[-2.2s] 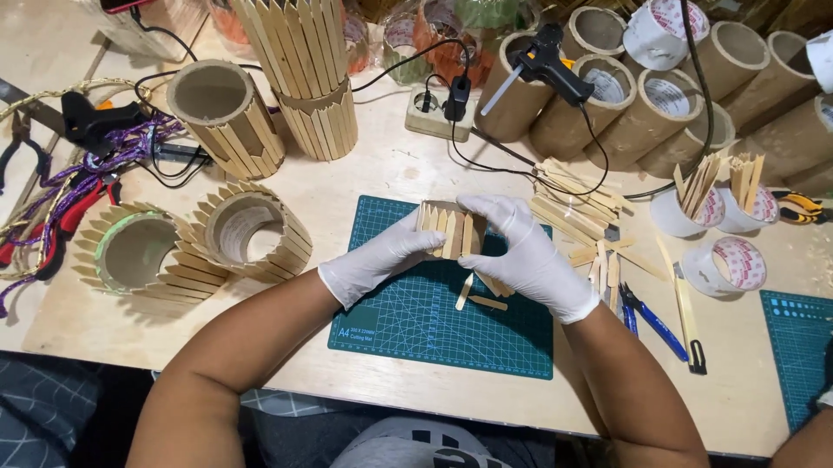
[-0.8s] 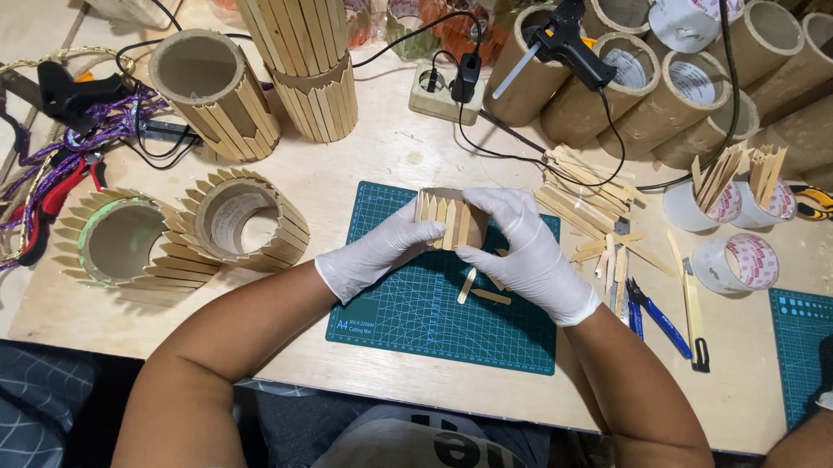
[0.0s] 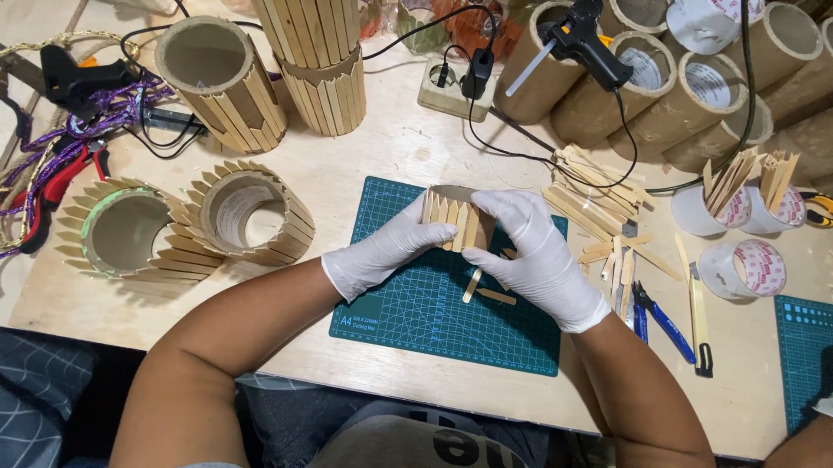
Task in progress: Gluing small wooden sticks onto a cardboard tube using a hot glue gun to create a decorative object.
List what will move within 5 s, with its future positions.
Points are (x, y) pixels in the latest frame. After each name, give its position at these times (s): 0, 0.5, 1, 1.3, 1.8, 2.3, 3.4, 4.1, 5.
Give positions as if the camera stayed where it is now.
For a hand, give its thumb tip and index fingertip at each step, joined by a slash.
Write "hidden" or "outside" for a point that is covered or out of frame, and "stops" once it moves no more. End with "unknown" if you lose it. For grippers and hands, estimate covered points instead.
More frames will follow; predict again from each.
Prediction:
right hand: (461, 253)/(475, 193) (460, 255)/(475, 194) (465, 257)/(475, 195) (464, 256)/(474, 196) (462, 257)/(478, 191) (461, 256)/(476, 196) (465, 254)/(478, 197) (464, 248)/(477, 194) (484, 221)/(494, 162)

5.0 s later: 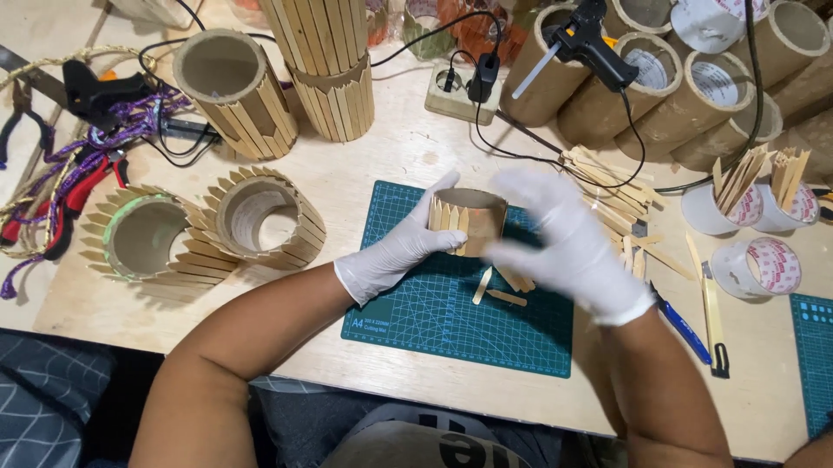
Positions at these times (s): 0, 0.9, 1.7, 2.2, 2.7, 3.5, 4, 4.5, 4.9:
black hot glue gun: (592, 45) (616, 180) (545, 268) (537, 268) stops
right hand: (490, 220)/(500, 161) (587, 208)/(601, 175) (524, 287)/(529, 282) (512, 286)/(522, 272) (511, 287)/(519, 276) (505, 284)/(512, 279) stops

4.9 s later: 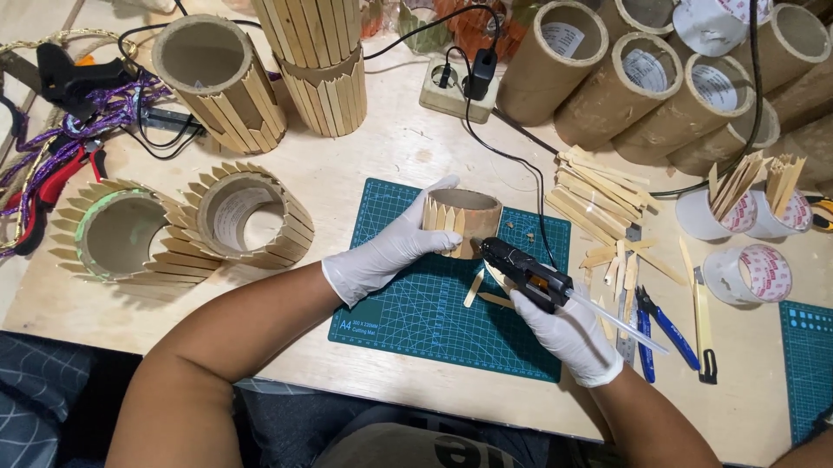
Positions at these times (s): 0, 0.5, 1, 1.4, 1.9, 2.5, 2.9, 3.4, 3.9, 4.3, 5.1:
black hot glue gun: (526, 273) (525, 273) (524, 273) (524, 274) (523, 273) (521, 273) (517, 282) (571, 216) (599, 18) (599, 45) (599, 45)
left hand: (466, 245)/(456, 181) (468, 244)/(457, 179) (466, 244)/(456, 181) (467, 246)/(456, 183) (467, 245)/(456, 183) (466, 245)/(455, 183) (467, 254)/(448, 175) (450, 236)/(439, 168) (451, 240)/(440, 171) (451, 238)/(441, 170) (460, 241)/(444, 169)
right hand: (496, 292)/(508, 285) (495, 291)/(505, 282) (499, 291)/(507, 279) (499, 292)/(508, 282) (496, 293)/(506, 282) (497, 294)/(504, 282) (515, 299)/(524, 291) (576, 229)/(578, 210) (610, 46)/(627, 4) (573, 164)/(591, 198) (513, 259)/(503, 251)

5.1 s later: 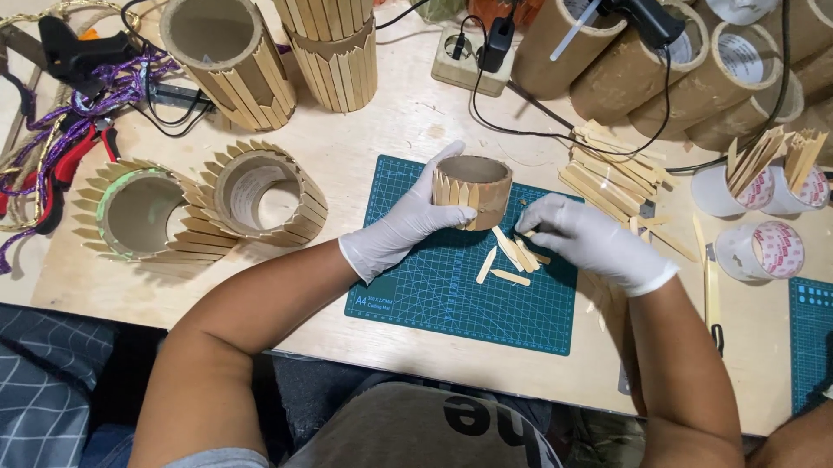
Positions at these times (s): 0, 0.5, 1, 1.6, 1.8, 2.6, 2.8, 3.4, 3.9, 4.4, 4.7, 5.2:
small pointed wooden stick: (530, 235) (517, 209) (497, 206) (499, 209) (494, 211) (483, 217) stops
left hand: (479, 217)/(462, 144) (476, 213)/(465, 149) (474, 209)/(465, 148) (471, 218)/(472, 161) stops
right hand: (529, 235)/(520, 227) (511, 232)/(514, 194) (495, 228)/(497, 190) (486, 235)/(504, 187) (485, 240)/(508, 189) (474, 241)/(487, 185) (475, 243)/(487, 185) (474, 243)/(485, 184) (473, 242)/(487, 179) (474, 243)/(486, 182) stops

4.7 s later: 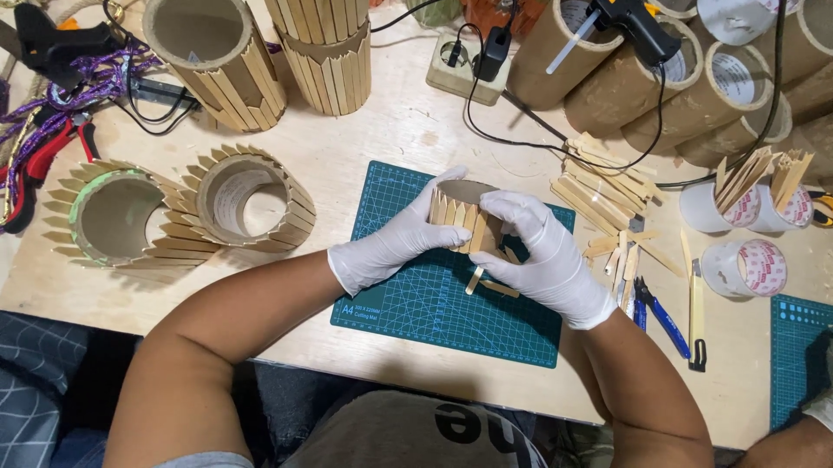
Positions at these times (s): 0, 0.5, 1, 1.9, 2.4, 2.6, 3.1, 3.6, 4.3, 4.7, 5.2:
black hot glue gun: (635, 25) (635, 25) (635, 25) (635, 25) (635, 25) (635, 25) (635, 25) (631, 18) (697, 27) (618, 245) (560, 264)
small pointed wooden stick: (478, 231) (478, 233) (477, 233) (478, 232) (475, 233) (472, 232) (467, 231) (465, 234) (464, 229) stops
left hand: (472, 241)/(463, 172) (474, 244)/(464, 172) (472, 243)/(466, 174) (470, 243)/(459, 168) (469, 233)/(456, 157) stops
right hand: (470, 257)/(482, 197) (473, 259)/(483, 200) (468, 264)/(481, 197) (466, 256)/(482, 198) (473, 255)/(487, 196) (466, 254)/(481, 196) (455, 261)/(474, 196) (650, 18)/outside (684, 64)/outside (574, 272)/(575, 233) (535, 275)/(533, 266)

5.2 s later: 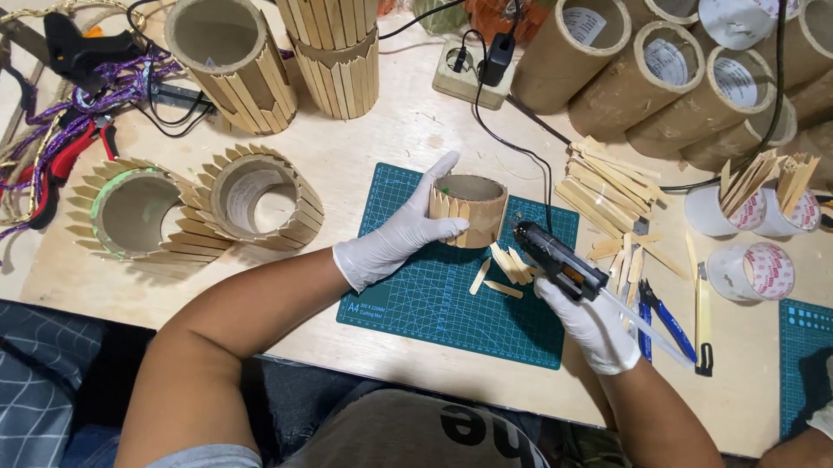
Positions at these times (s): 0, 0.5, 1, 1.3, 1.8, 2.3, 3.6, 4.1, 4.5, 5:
black hot glue gun: (560, 261) (538, 264) (532, 265) stops
right hand: (537, 274)/(535, 266) (511, 274)/(513, 263) (514, 274)/(520, 239) (516, 273)/(517, 231) (500, 274)/(504, 231) (497, 269)/(501, 226) (505, 269)/(508, 232) (502, 270)/(506, 233) (502, 269)/(505, 230) (500, 268)/(502, 225)

